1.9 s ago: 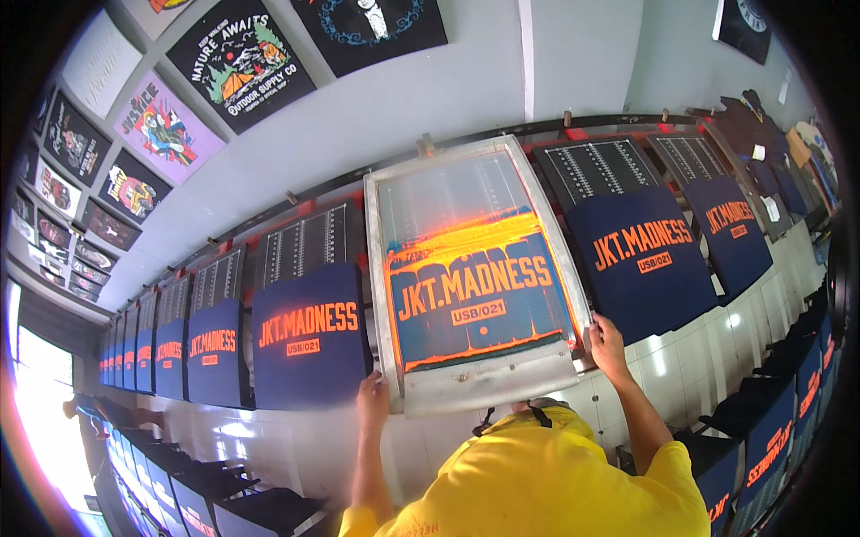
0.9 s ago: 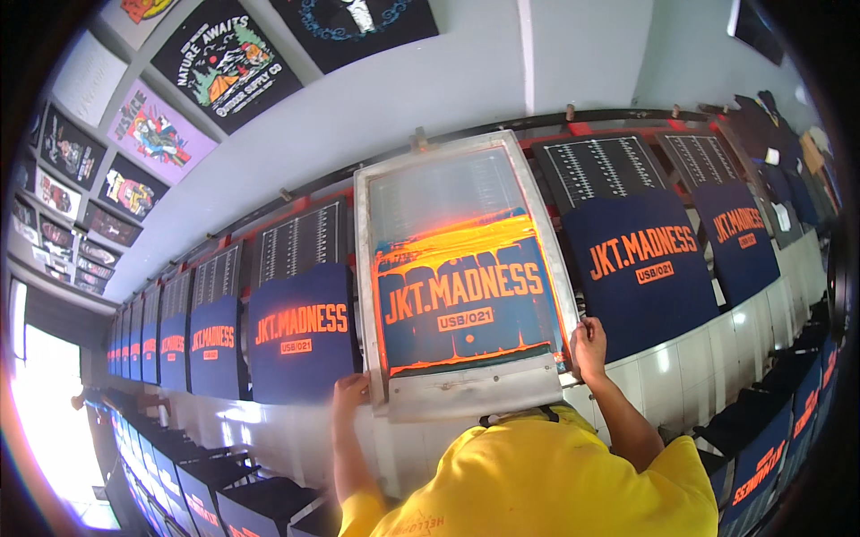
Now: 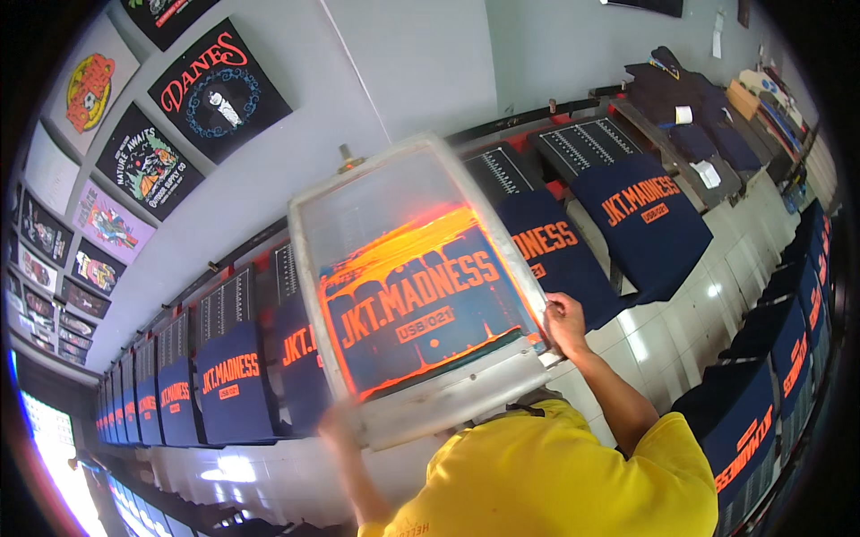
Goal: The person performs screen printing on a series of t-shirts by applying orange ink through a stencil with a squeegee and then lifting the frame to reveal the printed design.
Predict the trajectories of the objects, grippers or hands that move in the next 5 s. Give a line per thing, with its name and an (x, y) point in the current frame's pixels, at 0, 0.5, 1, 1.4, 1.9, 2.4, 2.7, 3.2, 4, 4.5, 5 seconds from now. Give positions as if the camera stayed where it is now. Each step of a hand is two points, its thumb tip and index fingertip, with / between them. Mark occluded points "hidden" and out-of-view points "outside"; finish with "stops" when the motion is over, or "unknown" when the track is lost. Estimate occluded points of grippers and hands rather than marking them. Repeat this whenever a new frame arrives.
metal screen printing frame with orange-inked stencil: (407, 279) (497, 248) (495, 239) (494, 236) (493, 238) (491, 244) (487, 246) (491, 248) stops
aluminium-handled squeegee: (453, 396) (541, 356) (537, 345) (539, 344) (535, 346) (534, 345) (535, 342) (534, 346) (542, 350) (543, 354) (542, 357)
left hand: (340, 405)/(344, 406) (427, 375)/(425, 376) (427, 362)/(424, 365) (428, 360)/(426, 363) (431, 361)/(428, 364) (421, 409)/(426, 416) (441, 460)/(448, 471) (467, 420)/(472, 430) (509, 464)/(521, 468) (514, 467)/(527, 471) (500, 453)/(512, 460)
right hand: (547, 304)/(541, 299) (618, 274)/(615, 270) (612, 265)/(608, 263) stops

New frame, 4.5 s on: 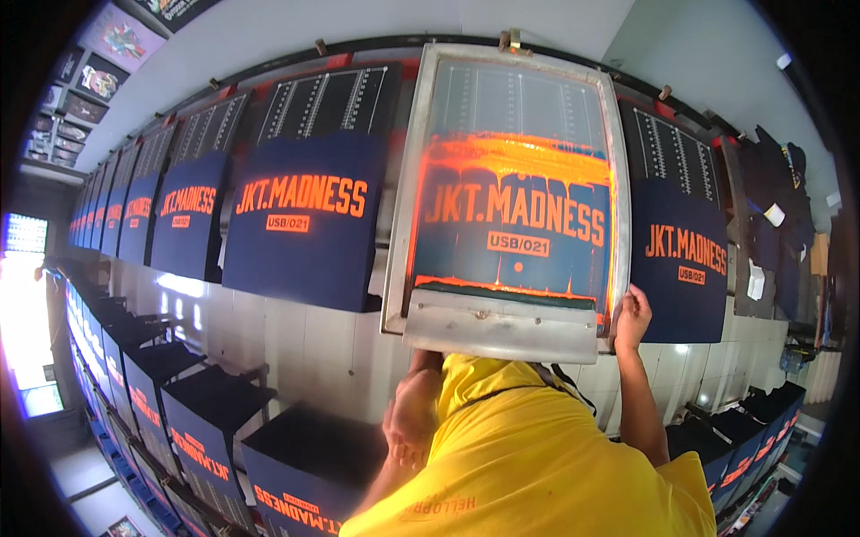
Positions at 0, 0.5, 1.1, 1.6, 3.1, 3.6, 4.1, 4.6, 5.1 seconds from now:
aluminium-handled squeegee: (501, 326) (498, 331) (495, 327) (499, 324) (499, 314) (537, 198) (522, 172) (525, 160) (523, 162)
left hand: (414, 414)/(424, 422) (407, 394)/(416, 406) (356, 347)/(362, 361) (377, 276)/(376, 268) (489, 343)/(496, 354) (493, 335)/(503, 355) (492, 336)/(500, 351) (496, 346)/(493, 356) (496, 344)/(490, 364)
right hand: (627, 291)/(626, 283) (624, 294)/(623, 286) (618, 295)/(618, 286) (616, 290)/(615, 283) (536, 331)/(537, 311) (558, 217)/(564, 199) (541, 184)/(545, 168) (545, 171)/(545, 157) (539, 177)/(540, 161)

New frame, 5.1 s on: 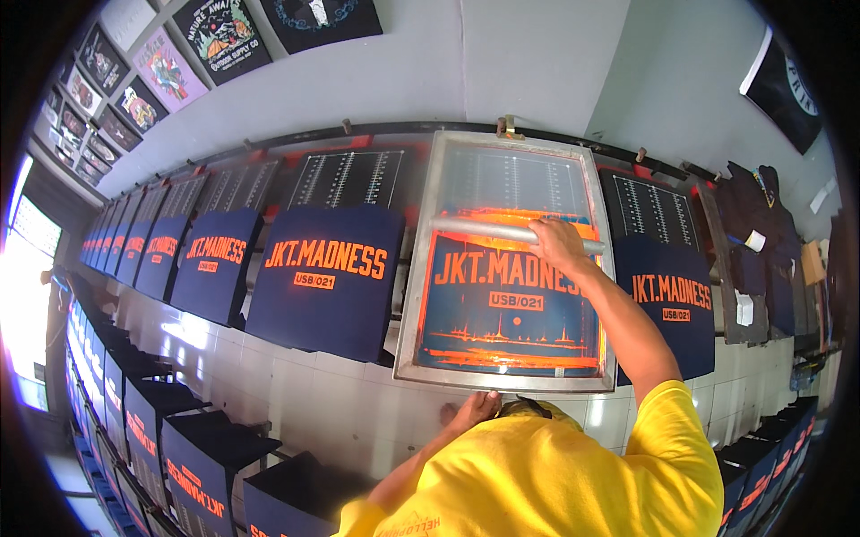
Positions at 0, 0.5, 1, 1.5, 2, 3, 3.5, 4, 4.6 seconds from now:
aluminium-handled squeegee: (519, 234) (512, 294) (535, 281) (530, 267) (518, 366) (514, 369) (512, 372) (519, 370) (521, 346)
left hand: (498, 390)/(492, 410) (497, 389)/(486, 411) (497, 391)/(492, 402) (493, 393)/(487, 405) (494, 394)/(487, 406) (389, 338)/(390, 330) (389, 341)/(390, 339) (402, 350)/(398, 336) (443, 343)/(451, 333)
right hand: (532, 245)/(533, 232) (529, 304)/(534, 290) (555, 291)/(560, 280) (547, 276)/(552, 266) (530, 392)/(539, 370) (609, 342)/(611, 334) (607, 343)/(607, 338) (598, 358)/(609, 339) (593, 360)/(595, 350)

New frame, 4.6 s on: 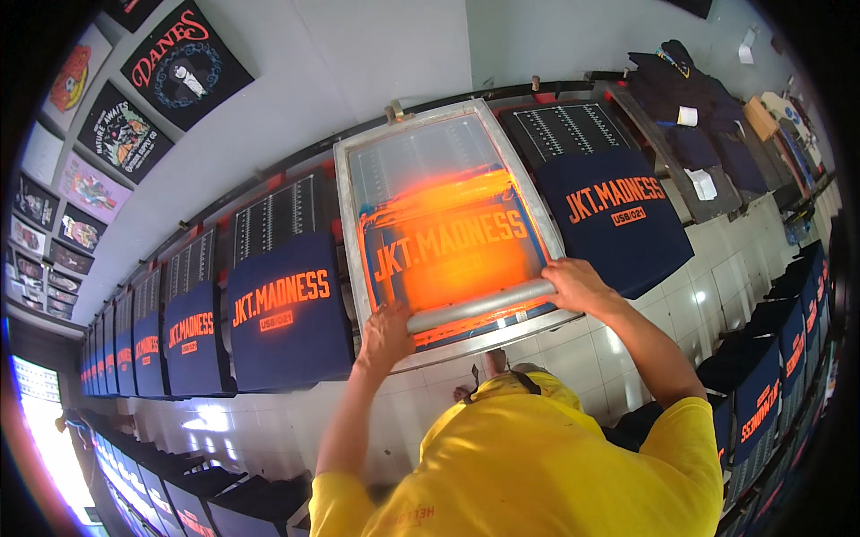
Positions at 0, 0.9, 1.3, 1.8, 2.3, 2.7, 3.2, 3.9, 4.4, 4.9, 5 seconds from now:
aluminium-handled squeegee: (476, 306) (472, 290) (447, 219) (451, 270) (467, 332) (451, 283) (431, 221) (461, 295) (468, 333) stops
left hand: (402, 332)/(406, 320) (397, 323)/(404, 307) (384, 246)/(386, 236) (375, 300)/(380, 284) (386, 362)/(393, 345) (376, 317)/(383, 297) (361, 246)/(367, 233) (377, 327)/(385, 310) (397, 372)/(405, 347) (369, 348)/(359, 334) (364, 345)/(361, 339)
right hand: (554, 291)/(552, 281) (548, 280)/(542, 271) (517, 206)/(513, 195) (530, 255)/(526, 245) (542, 323)/(536, 314) (525, 270)/(520, 262) (500, 204)/(496, 196) (537, 284)/(532, 273) (532, 342)/(533, 311) (568, 283)/(570, 271) (570, 279)/(568, 271)

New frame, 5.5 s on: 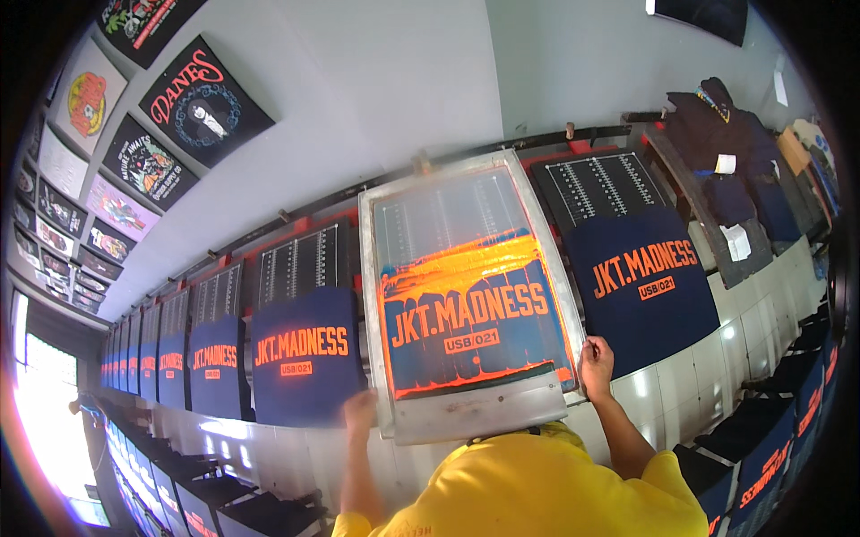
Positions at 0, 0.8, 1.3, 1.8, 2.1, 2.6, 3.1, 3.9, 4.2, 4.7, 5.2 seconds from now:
metal screen printing frame with orange-inked stencil: (462, 287) (462, 291) (493, 285) (625, 263) (637, 254) (632, 247) (631, 248) (628, 250) (627, 251) (626, 250) (647, 248)
aluminium-handled squeegee: (480, 407) (478, 405) (514, 410) (640, 375) (653, 360) (650, 351) (648, 353) (649, 349) (648, 345) (652, 342) (667, 347)
left hand: (374, 392)/(375, 394) (366, 387)/(370, 394) (384, 397)/(392, 401) (535, 374)/(532, 376) (565, 356)/(560, 359) (561, 350)/(555, 353) (552, 352)/(549, 356) (568, 345)/(564, 348) (567, 342)/(565, 347) (571, 338)/(568, 342) (579, 349)/(572, 354)
right hand: (586, 346)/(584, 344) (584, 338)/(579, 342) (623, 331)/(615, 335) (710, 307)/(703, 311) (713, 294)/(707, 300) (709, 285)/(704, 292) (708, 286)/(703, 294) (705, 284)/(700, 286) (709, 276)/(704, 278) (715, 272)/(710, 271) (710, 303)/(709, 291)

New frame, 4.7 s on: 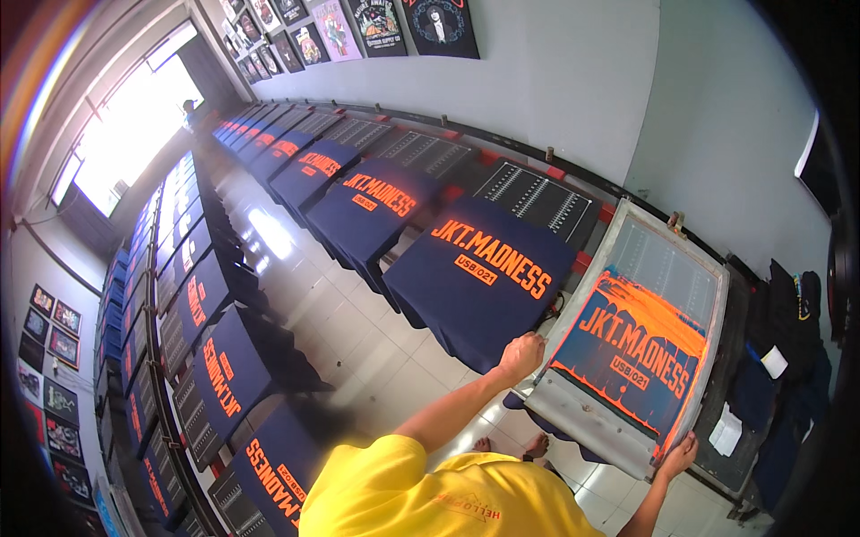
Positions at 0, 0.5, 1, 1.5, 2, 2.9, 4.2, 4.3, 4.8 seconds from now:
aluminium-handled squeegee: (594, 422) (596, 423) (597, 418) (631, 384) (664, 323) (652, 316) (662, 333) (662, 330) (634, 384)
left hand: (543, 342)/(539, 346) (537, 345)/(531, 347) (565, 438)/(562, 450) (571, 431)/(571, 449) (573, 448)/(562, 450) (573, 442)/(567, 449) stops
right hand: (691, 436)/(689, 434) (660, 438)/(669, 429) (611, 447)/(619, 423) (645, 411)/(654, 403) (676, 347)/(683, 335) (664, 334)/(670, 322) (674, 353)/(681, 341) (675, 350)/(680, 339) (646, 407)/(655, 395)

